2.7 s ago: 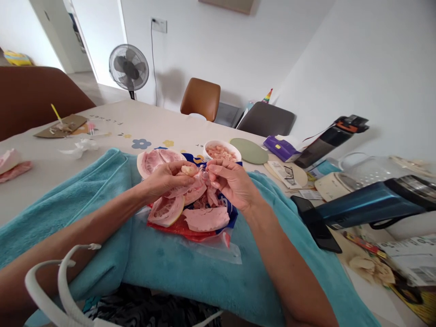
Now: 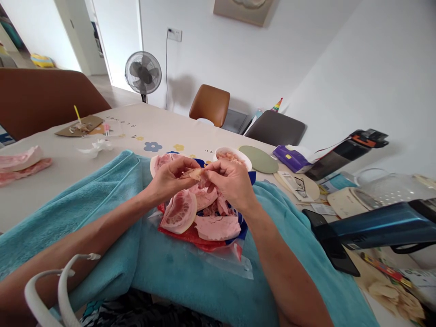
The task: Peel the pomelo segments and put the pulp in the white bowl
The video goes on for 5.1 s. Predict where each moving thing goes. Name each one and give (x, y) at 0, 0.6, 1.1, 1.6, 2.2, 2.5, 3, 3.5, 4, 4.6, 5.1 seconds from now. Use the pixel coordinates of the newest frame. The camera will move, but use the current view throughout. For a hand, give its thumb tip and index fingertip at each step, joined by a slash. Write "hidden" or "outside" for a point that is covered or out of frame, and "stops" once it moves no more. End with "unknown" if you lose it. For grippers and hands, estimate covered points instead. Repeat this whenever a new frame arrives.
left hand: (202, 177)/(199, 171) (200, 175)/(197, 169) (203, 180)/(199, 173) (202, 174)/(198, 167) (201, 173)/(198, 172) (198, 174)/(197, 172) (202, 176)/(202, 172) (200, 186)/(203, 181) (205, 180)/(203, 171) (201, 183)/(201, 171) (207, 161)/(210, 162)
right hand: (205, 172)/(204, 174) (208, 168)/(211, 169) (205, 172)/(207, 175) (235, 155)/(237, 158) (242, 147)/(239, 145) (246, 149)/(240, 147) (208, 163)/(205, 160) (198, 177)/(195, 176) (209, 161)/(208, 169) (219, 156)/(218, 161) (225, 156)/(222, 163)

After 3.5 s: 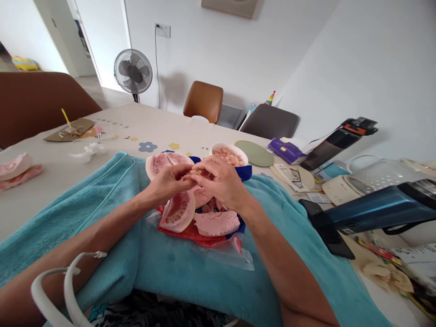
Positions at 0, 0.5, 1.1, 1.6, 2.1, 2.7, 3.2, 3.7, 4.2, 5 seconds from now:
pink pomelo segment: (190, 175) (189, 172) (188, 173) (191, 170) (199, 170) (200, 169) (197, 168) (196, 168) (195, 168) (195, 171)
left hand: (197, 183)/(199, 178) (201, 177)/(198, 168) (197, 180)/(196, 169) (202, 158)/(205, 159) (221, 154)/(210, 153) (223, 161)/(212, 159) (217, 157)/(213, 158) stops
right hand: (194, 174)/(191, 173) (203, 158)/(203, 165) (213, 152)/(213, 158) (219, 152)/(217, 159) (223, 149)/(221, 157) (219, 153)/(218, 154) (223, 151)/(222, 155) (222, 155)/(219, 154) (247, 133)/(247, 132) (237, 141)/(232, 139)

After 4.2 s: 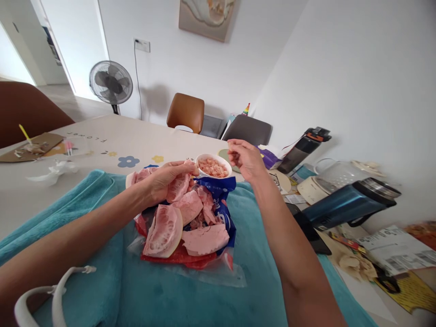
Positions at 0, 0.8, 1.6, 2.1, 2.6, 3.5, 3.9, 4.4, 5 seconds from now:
pink pomelo segment: (179, 184) (179, 187) (183, 190) (184, 190) (185, 188) (192, 180) (194, 181) (187, 192) (185, 194)
left hand: (199, 169)/(196, 171) (199, 170)/(198, 172) (204, 169)/(202, 180) (205, 173)/(205, 171) (207, 171)/(202, 171) (207, 179)/(201, 178) (208, 180)/(202, 179) (207, 176)/(199, 181) (204, 176)/(203, 180)
right hand: (228, 146)/(227, 144) (220, 153)/(215, 151) (203, 174)/(200, 172) (210, 171)/(210, 168) (206, 172)/(205, 167) (214, 176)/(208, 178) (214, 177)/(208, 179) (226, 159)/(222, 158) (219, 152)/(218, 158)

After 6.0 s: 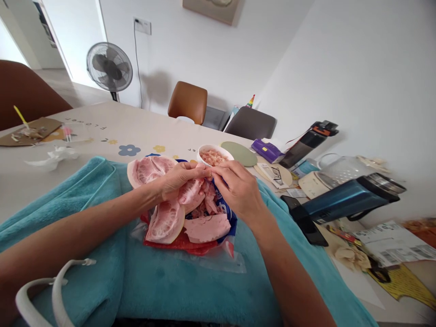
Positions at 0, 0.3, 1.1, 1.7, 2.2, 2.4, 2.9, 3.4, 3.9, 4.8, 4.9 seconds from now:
left hand: (216, 171)/(208, 178) (215, 172)/(206, 180) (213, 182)/(210, 183) (212, 177)/(211, 178) (216, 173)/(213, 180) (218, 177)/(213, 183) (220, 176)/(215, 184) (220, 176)/(215, 184) (211, 161)/(213, 177) (200, 159)/(210, 173) (201, 159)/(211, 175)
right hand: (215, 172)/(207, 173) (215, 174)/(211, 182) (223, 174)/(223, 180) (225, 179)/(224, 187) (220, 188)/(218, 195) (225, 185)/(222, 175) (219, 183)/(215, 173) (226, 179)/(218, 177) (230, 179)/(227, 179) (240, 143)/(234, 148) (232, 156)/(226, 161)

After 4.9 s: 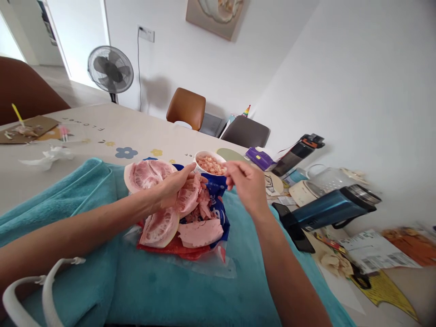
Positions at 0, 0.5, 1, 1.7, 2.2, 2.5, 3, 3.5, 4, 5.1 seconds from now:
pink pomelo segment: (189, 193) (193, 200) (203, 198) (210, 195) (208, 193) (213, 195) (233, 183) (234, 182) (236, 184) (239, 182)
left hand: (197, 164)/(207, 180) (207, 168)/(213, 192) (210, 172)/(221, 193) (217, 186)/(224, 191) (215, 191)/(214, 199) (222, 200)/(222, 204) (199, 174)/(214, 182) (203, 198)/(220, 181) (204, 198)/(222, 181) (210, 154)/(216, 153)
right hand: (227, 163)/(221, 167) (200, 197)/(202, 194) (218, 185)/(221, 195) (228, 187)/(229, 194) (224, 190)/(221, 183) (216, 190)/(216, 187) (244, 179)/(246, 188) (243, 179)/(244, 187) (243, 180)/(244, 185) (250, 178)/(249, 180)

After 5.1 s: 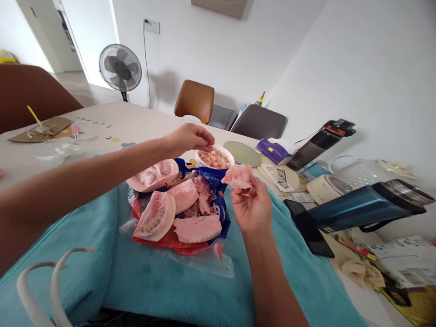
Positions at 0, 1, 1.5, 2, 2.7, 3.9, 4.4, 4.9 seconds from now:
pink pomelo segment: (238, 176) (228, 178) (210, 174) (199, 181) (196, 178) (200, 189) (195, 196) (198, 193)
left hand: (208, 147)/(213, 145) (186, 196)/(189, 202) (204, 184)/(210, 179) (201, 174)/(207, 177) (197, 174)/(198, 174) (201, 195)/(200, 186) (197, 199)/(199, 189) (201, 198)/(204, 189)
right hand: (249, 172)/(249, 174) (246, 175)/(247, 184) (223, 182)/(227, 182) (204, 192)/(212, 184) (205, 190)/(203, 191) (212, 187)/(211, 183) (203, 189)/(206, 193) (212, 184)/(213, 197)

